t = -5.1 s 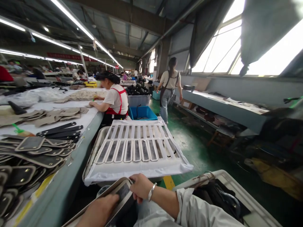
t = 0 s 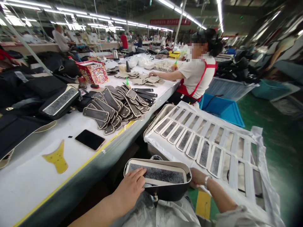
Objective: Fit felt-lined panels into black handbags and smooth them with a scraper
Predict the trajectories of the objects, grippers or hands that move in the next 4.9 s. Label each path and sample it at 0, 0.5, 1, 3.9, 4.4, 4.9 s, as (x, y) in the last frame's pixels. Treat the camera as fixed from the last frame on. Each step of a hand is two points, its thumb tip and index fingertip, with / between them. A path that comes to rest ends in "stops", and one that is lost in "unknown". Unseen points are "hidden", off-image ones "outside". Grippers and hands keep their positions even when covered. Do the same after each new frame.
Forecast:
black handbag with cream-edged felt-lined panel: (159, 178) (155, 176) (148, 177) (165, 187) (148, 176) (149, 180)
right hand: (181, 165)/(184, 174) (150, 163)/(154, 165) (148, 160)/(148, 161) (140, 164)/(141, 165) (139, 163)/(139, 160) (134, 171)/(130, 167)

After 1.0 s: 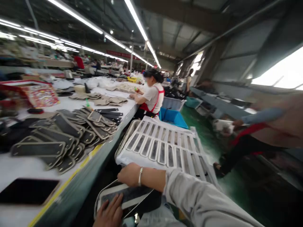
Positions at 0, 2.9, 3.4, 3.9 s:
black handbag with cream-edged felt-lined panel: (127, 199) (145, 201) (127, 198) (129, 202)
right hand: (124, 181)/(124, 182) (115, 189)/(117, 189) (114, 188)/(114, 185) (109, 200)/(104, 199)

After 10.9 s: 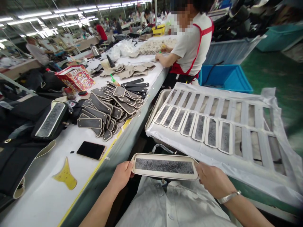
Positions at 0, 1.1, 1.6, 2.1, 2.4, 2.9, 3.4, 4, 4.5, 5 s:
black handbag with cream-edged felt-lined panel: (164, 167) (164, 167) (165, 167) (164, 166) (164, 165) (161, 170) (161, 167) (163, 167) (161, 169) (157, 170)
left hand: (133, 160)/(134, 170) (133, 159)/(134, 170) (134, 161)/(133, 171) (136, 159)/(132, 161) (136, 158)/(136, 154) (137, 162)/(138, 154) (134, 160)/(136, 153) (134, 160)/(136, 155) (131, 163)/(133, 156) (186, 192)/(190, 178)
right hand: (201, 172)/(195, 168) (200, 171)/(194, 167) (199, 169)/(195, 168) (200, 169)/(193, 165) (194, 165)/(194, 167) (198, 166)/(200, 173) (194, 164)/(197, 175) stops

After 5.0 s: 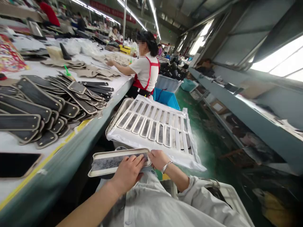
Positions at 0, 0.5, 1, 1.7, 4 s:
left hand: (142, 173)/(145, 161) (140, 168)/(145, 159) (141, 168)/(145, 159) (143, 170)/(145, 160) (91, 159)/(84, 163)

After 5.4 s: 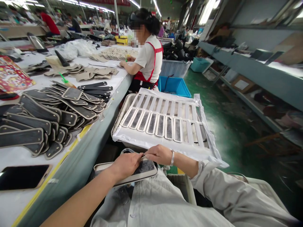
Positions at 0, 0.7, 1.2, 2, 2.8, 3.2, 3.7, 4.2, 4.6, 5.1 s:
black handbag with cream-edged felt-lined panel: (130, 173) (131, 169) (125, 168) (121, 168) (122, 167) (124, 166) (120, 168) stops
left hand: (141, 159)/(144, 155) (138, 163)/(137, 153) (117, 163)/(127, 155) (101, 165)/(112, 157) (90, 168)/(101, 161) (91, 169)/(102, 163) (136, 177)/(139, 170) (138, 173)/(142, 171) (138, 168)/(139, 171) (134, 171)/(134, 169)
right hand: (146, 153)/(145, 158) (144, 157)/(143, 157) (134, 157)/(130, 156) (114, 159)/(110, 160) (100, 163)/(100, 166) (130, 155)/(126, 155) (151, 169)/(147, 163) (152, 170)/(150, 173) (151, 168)/(147, 160) (148, 183)/(139, 173)

